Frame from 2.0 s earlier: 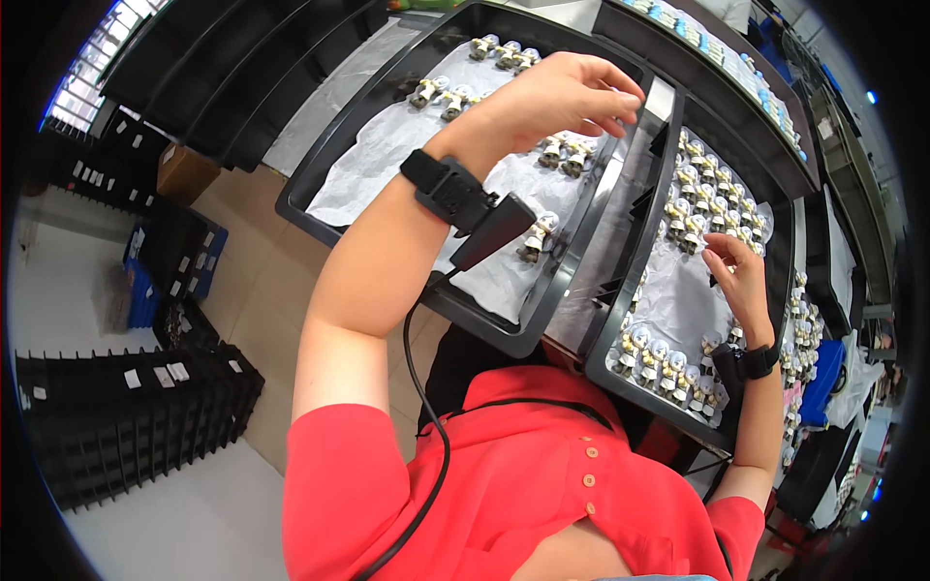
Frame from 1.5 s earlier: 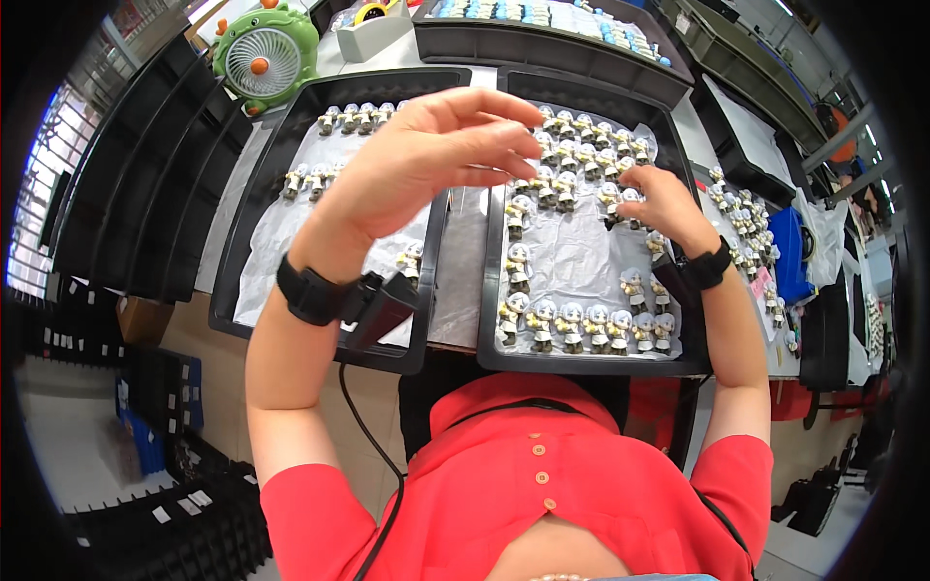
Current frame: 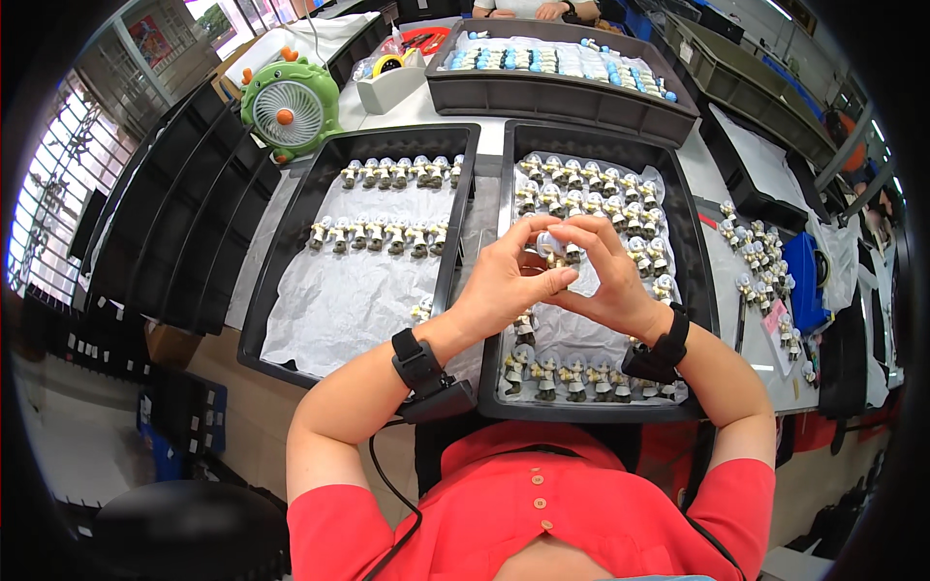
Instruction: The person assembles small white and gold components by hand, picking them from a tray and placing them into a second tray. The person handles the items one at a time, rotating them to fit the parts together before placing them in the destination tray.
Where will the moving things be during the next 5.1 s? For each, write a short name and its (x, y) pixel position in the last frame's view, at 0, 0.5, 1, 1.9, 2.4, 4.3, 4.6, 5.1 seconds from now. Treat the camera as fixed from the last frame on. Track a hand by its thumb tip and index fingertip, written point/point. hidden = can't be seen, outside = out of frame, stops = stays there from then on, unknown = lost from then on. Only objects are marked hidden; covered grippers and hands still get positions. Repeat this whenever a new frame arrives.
white and gold figurine: (557, 250) (555, 249) (547, 251) (503, 221) (391, 306) (399, 310) stops
white and gold figurine: (571, 242) (571, 242) (571, 242) (571, 242) (571, 242) (557, 222) (549, 235) (549, 241)
left hand: (572, 273)/(555, 221) (542, 234)/(559, 210) (534, 226)/(563, 218) (508, 209)/(517, 194) (407, 303)/(399, 288) (555, 254)/(536, 192) (555, 246)/(541, 200) (536, 223)/(545, 205)
right hand: (550, 294)/(557, 229) (557, 288)/(568, 218) (559, 287)/(565, 225) (573, 266)/(573, 219) (578, 248)/(574, 223) (559, 261)/(573, 183) (552, 272)/(563, 191) (551, 277)/(560, 194)

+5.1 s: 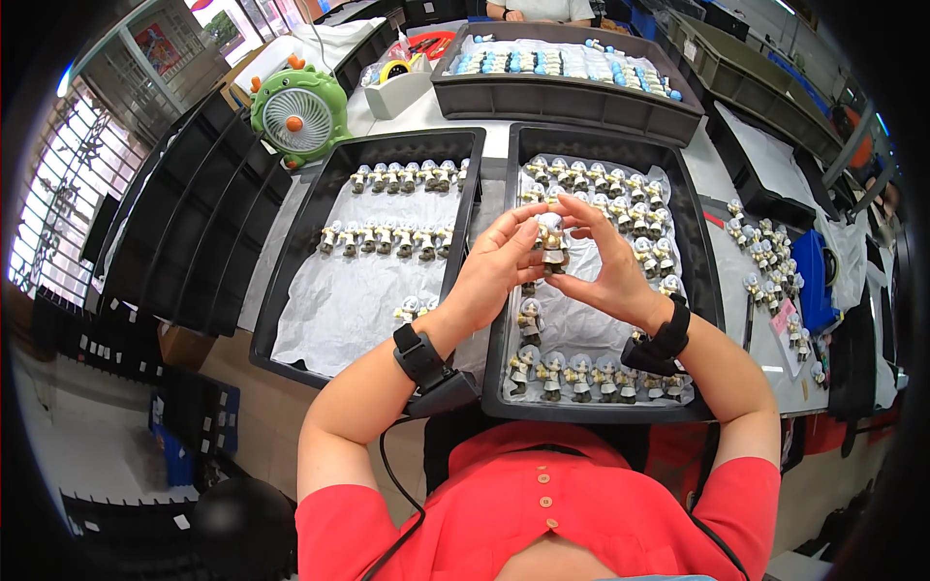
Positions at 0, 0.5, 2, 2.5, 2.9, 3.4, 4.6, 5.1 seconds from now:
left hand: (538, 224)/(548, 207) (534, 225)/(545, 211) (528, 218)/(566, 219) (532, 221)/(567, 217) (530, 219)/(565, 220) (528, 219)/(562, 214) (543, 243)/(547, 198) (548, 244)/(559, 202)
right hand: (555, 278)/(562, 196) (548, 284)/(551, 205) (551, 286)/(552, 204) (553, 283)/(551, 203) (555, 280)/(550, 210) (553, 282)/(553, 201) (559, 266)/(557, 211) (567, 247)/(570, 226)

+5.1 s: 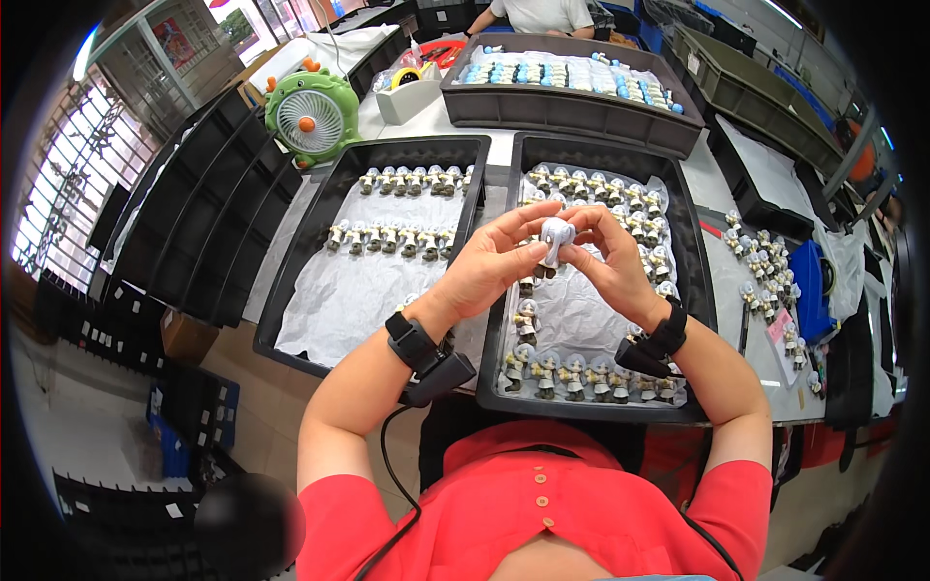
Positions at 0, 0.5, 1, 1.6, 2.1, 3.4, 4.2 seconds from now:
white and gold figurine: (552, 244) (495, 258) (373, 308) (388, 308) stops
white and gold figurine: (525, 318) (525, 318) (525, 318) (527, 315) (546, 257) (546, 245) (543, 255)
left hand: (545, 244)/(557, 206) (492, 255)/(503, 224) (379, 306)/(379, 283) (419, 261)/(421, 244) (526, 225)/(533, 203) (537, 238)/(533, 220) (541, 239)/(567, 231)
right hand: (564, 249)/(568, 229) (562, 248)/(555, 240) (568, 243)/(563, 240) (534, 329)/(528, 296) (554, 279)/(554, 229) (551, 290)/(559, 201) (543, 301)/(558, 204)

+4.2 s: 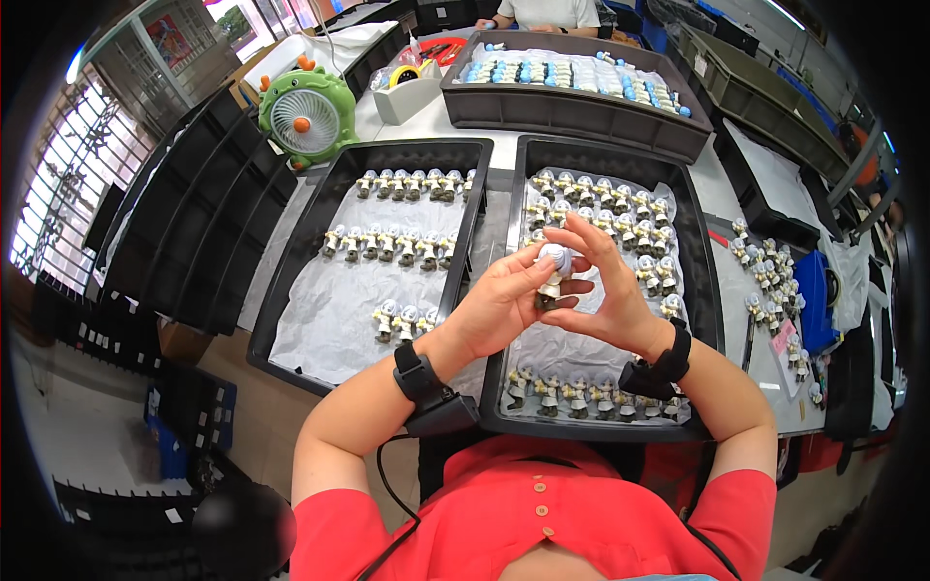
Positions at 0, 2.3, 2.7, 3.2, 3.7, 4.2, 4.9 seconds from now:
white and gold figurine: (551, 275) (353, 312) (366, 316) stops
white and gold figurine: (530, 289) (530, 289) (530, 289) (537, 284) (553, 271) (550, 270) (562, 279)
left hand: (547, 254)/(574, 244) (377, 296)/(357, 290) (377, 301)/(372, 292) (439, 256)/(436, 232) (564, 269)/(559, 220) (553, 256)/(556, 241) (557, 255)/(583, 239)
right hand: (548, 318)/(566, 218) (572, 280)/(564, 237) (554, 302)/(546, 259) (553, 301)/(540, 256) (562, 305)/(559, 234) (559, 307)/(559, 237) (553, 316)/(578, 227)

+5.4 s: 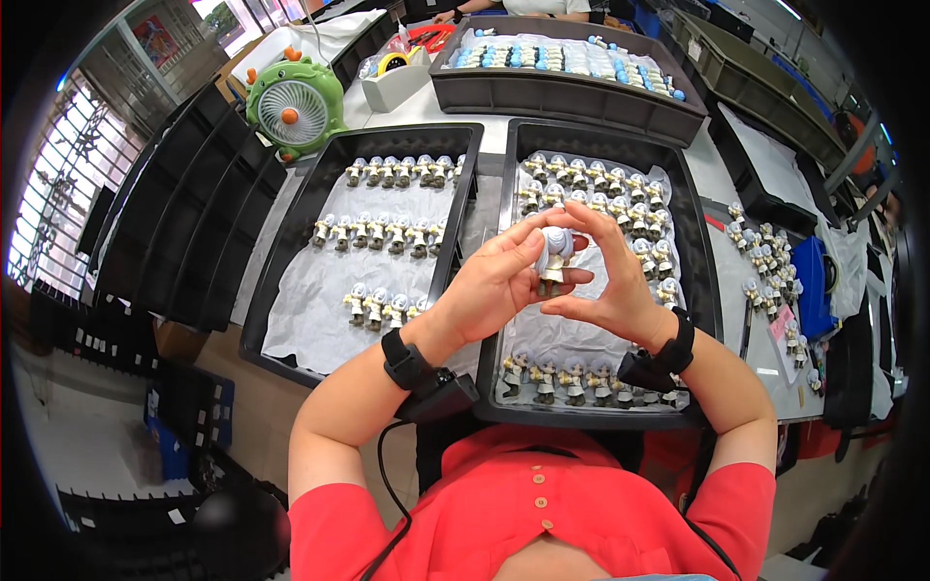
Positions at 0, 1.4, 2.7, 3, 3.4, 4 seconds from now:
white and gold figurine: (554, 261) (334, 298) stops
white and gold figurine: (644, 257) hidden (577, 228) (562, 236) (563, 237) (554, 250)
left hand: (536, 226)/(571, 215) (348, 286)/(342, 273) (559, 249)/(562, 206) (573, 258)/(556, 211) (544, 231)/(550, 207) (535, 220)/(574, 217)
right hand: (546, 307)/(570, 205) (576, 247)/(571, 233) (581, 244)/(578, 201) (566, 259)/(566, 211) (561, 277)/(564, 206) (556, 292)/(565, 215)

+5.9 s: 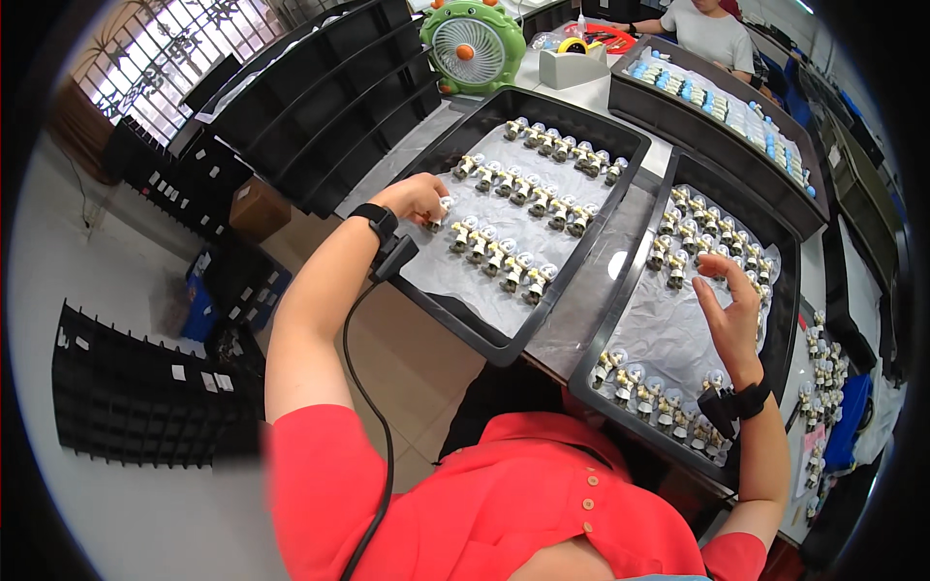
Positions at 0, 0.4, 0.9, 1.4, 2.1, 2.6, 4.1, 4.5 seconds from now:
white and gold figurine: (754, 326) (754, 326) (754, 326) (755, 324) (690, 266) stops
left hand: (443, 214)/(449, 197) (447, 226)/(457, 210) (443, 213)/(448, 195) (701, 331)/(718, 314) (688, 271)/(694, 246) (678, 257)/(691, 251) (688, 250)/(709, 268) (674, 234)/(703, 258)
right hand: (700, 281)/(706, 259) (701, 281)/(705, 262) (747, 262)/(750, 249) (753, 330)/(759, 317) (680, 293)/(697, 253) (674, 313)/(695, 249) (665, 313)/(716, 239) (669, 314)/(706, 244)

